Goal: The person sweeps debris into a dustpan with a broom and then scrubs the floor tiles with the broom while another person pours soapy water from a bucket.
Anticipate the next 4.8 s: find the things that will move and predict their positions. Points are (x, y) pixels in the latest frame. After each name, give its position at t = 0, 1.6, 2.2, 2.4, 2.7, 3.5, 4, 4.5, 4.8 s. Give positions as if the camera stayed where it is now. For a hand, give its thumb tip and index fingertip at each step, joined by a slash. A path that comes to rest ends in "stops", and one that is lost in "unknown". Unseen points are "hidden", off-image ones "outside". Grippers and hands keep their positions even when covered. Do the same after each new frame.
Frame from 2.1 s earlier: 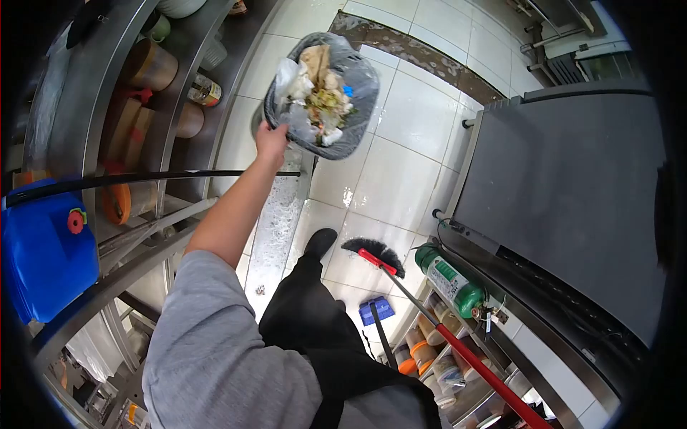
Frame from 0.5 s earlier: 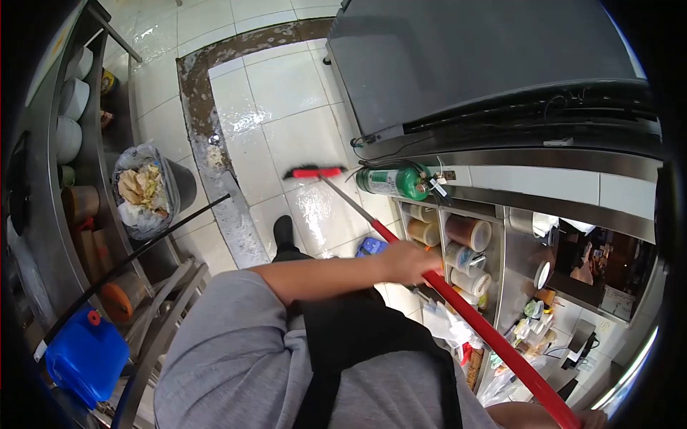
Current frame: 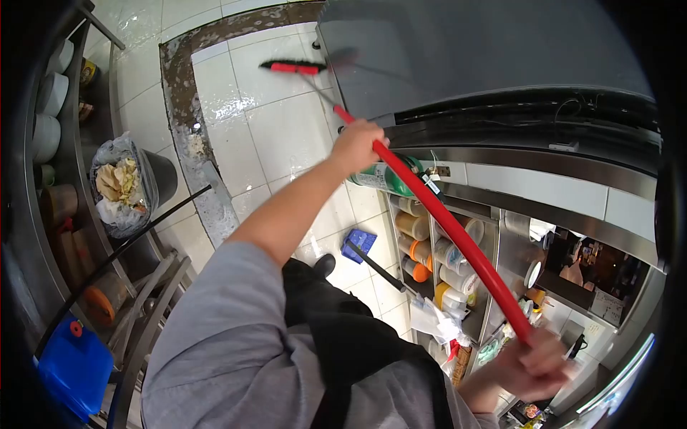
red-handled broom: (341, 113) hidden (356, 151) (333, 166) (374, 143) (348, 140) (108, 370) (299, 243) (346, 216)

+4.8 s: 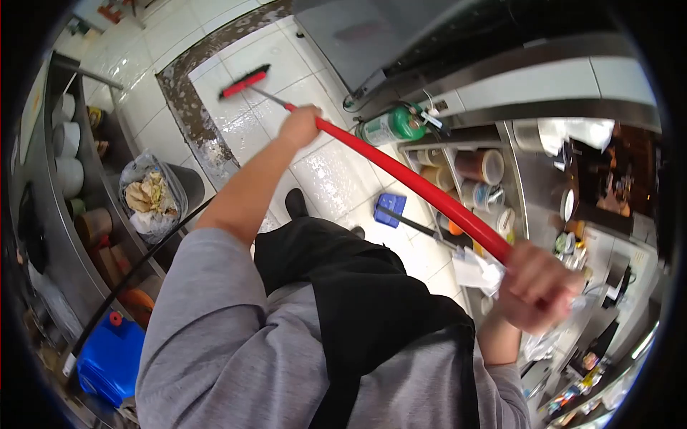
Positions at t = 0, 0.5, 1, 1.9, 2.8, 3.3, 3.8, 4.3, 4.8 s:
red-handled broom: (320, 123) (464, 249) (489, 270) hidden (444, 280) (443, 297) (441, 314) (439, 329) (396, 314)
blue long-handled dustpan: (390, 209) (390, 209) (390, 209) (390, 209) (390, 209) (390, 209) (348, 190) (293, 165) (270, 185)
left hand: (326, 124)/(321, 125) (470, 259)/(455, 255) (485, 270)/(474, 264) unknown
right hand: (576, 298)/(554, 302) (581, 415)/(572, 416) (569, 418)/(565, 404) unknown

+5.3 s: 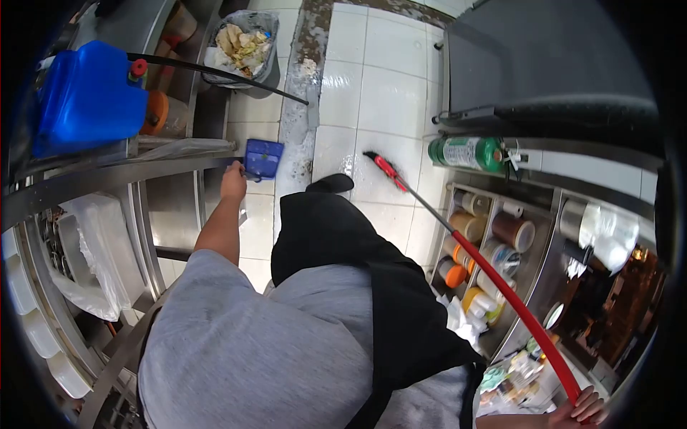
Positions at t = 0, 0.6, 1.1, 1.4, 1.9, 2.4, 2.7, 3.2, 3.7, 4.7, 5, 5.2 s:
red-handled broom: (456, 234) (453, 228) (519, 223) (503, 289) (494, 298) (462, 334) (470, 331) (498, 294) (499, 193) (478, 305) (464, 316) (482, 311)
blue long-handled dustpan: (263, 159) (266, 118) (257, 113) stops
left hand: (243, 176)/(243, 169) (233, 144)/(226, 135) (470, 253)/(491, 234) (460, 308)/(458, 295) (454, 299)/(452, 290) (426, 332)/(424, 327) (433, 330)/(431, 323) (457, 302)/(458, 294) (454, 187)/(455, 180) (468, 267)/(459, 272) (451, 273)/(447, 276) (473, 268)/(472, 268)

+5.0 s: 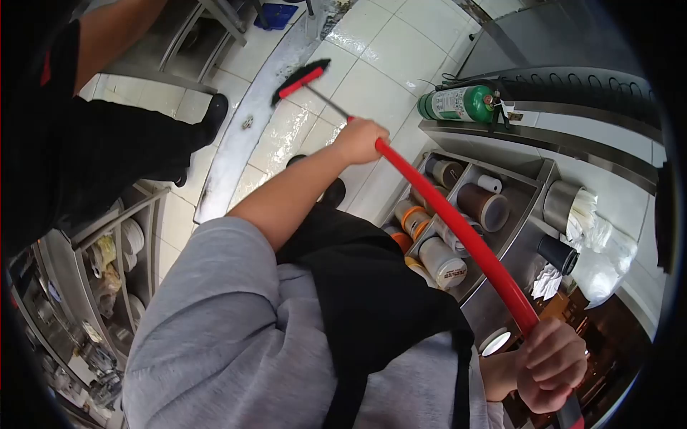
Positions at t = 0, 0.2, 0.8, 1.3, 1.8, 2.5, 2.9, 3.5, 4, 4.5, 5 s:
red-handled broom: (382, 147) (419, 165) (295, 260) (367, 207) (369, 172) (341, 34) outside outside outside (340, 73) (320, 215)
blue long-handled dustpan: (276, 16) (276, 16) (276, 16) (276, 16) (276, 16) (276, 16) (276, 16) outside outside (222, 95) (184, 210)
left hand: (388, 149)/(381, 150) (422, 159)/(420, 157) (320, 241)/(310, 244) (403, 177)/(389, 177) (445, 187)/(430, 181) (441, 108)/(427, 106) (394, 50)/(390, 44) outside (252, 10)/(249, 9) (204, 116)/(199, 113) (175, 220)/(172, 219)
right hand: (563, 393)/(548, 390) (584, 415)/(568, 402) (501, 359)/(505, 342) unknown

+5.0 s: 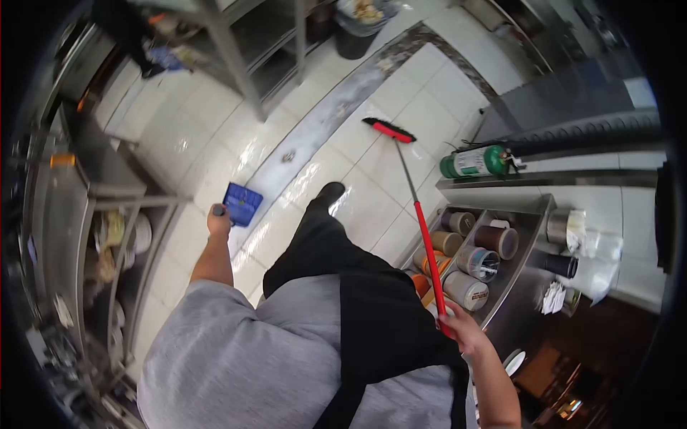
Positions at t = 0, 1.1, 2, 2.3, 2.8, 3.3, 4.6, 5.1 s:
red-handled broom: (419, 206) (311, 245) (311, 178) (357, 163) (394, 197) (356, 143) (281, 250) hidden
blue long-handled dustpan: (242, 204) (197, 256) (211, 239) (238, 200) (256, 185) (267, 180) (270, 180) (294, 145)
left hand: (228, 211)/(226, 208) (166, 291)/(162, 290) (177, 285)/(173, 284) (203, 239)/(199, 236) (233, 207)/(230, 202) (250, 196)/(249, 190) (253, 195)/(249, 188) (232, 163)/(231, 159)
right hand: (444, 311)/(446, 298) (368, 326)/(358, 294) (389, 176)/(368, 159) (434, 176)/(418, 157) (466, 239)/(456, 215) (394, 201)/(394, 179) (309, 335)/(315, 299) unknown

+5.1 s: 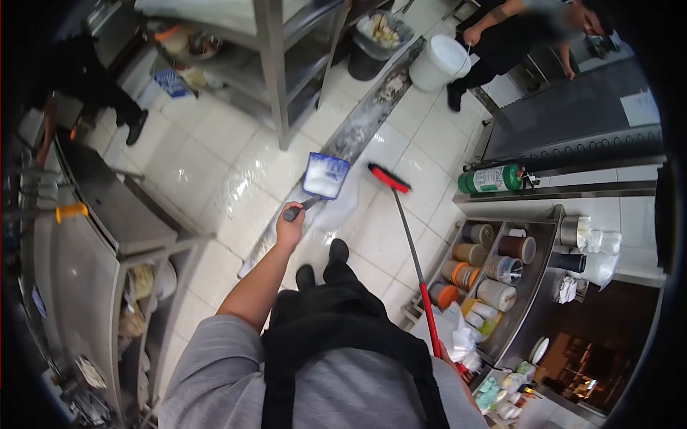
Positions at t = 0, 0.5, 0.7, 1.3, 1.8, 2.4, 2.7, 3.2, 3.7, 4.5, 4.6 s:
red-handled broom: hidden hidden hidden (316, 266) (332, 250) (246, 241) (245, 258) (200, 342) (148, 361) (124, 318) (125, 308)
blue long-handled dustpan: (325, 176) (431, 7) (415, 5) (427, 10) (396, 30) (358, 58) (345, 98) (313, 133) (297, 137) (284, 144) (284, 144)
left hand: (304, 211)/(301, 207) (398, 43)/(400, 38) (395, 47)/(398, 49) (369, 60)/(375, 62) (398, 46)/(404, 47) (410, 8)/(410, 2) (396, 26)/(392, 13) (338, 94)/(345, 82) (310, 100)/(314, 94) (293, 118)/(301, 115) (291, 119)/(299, 116)

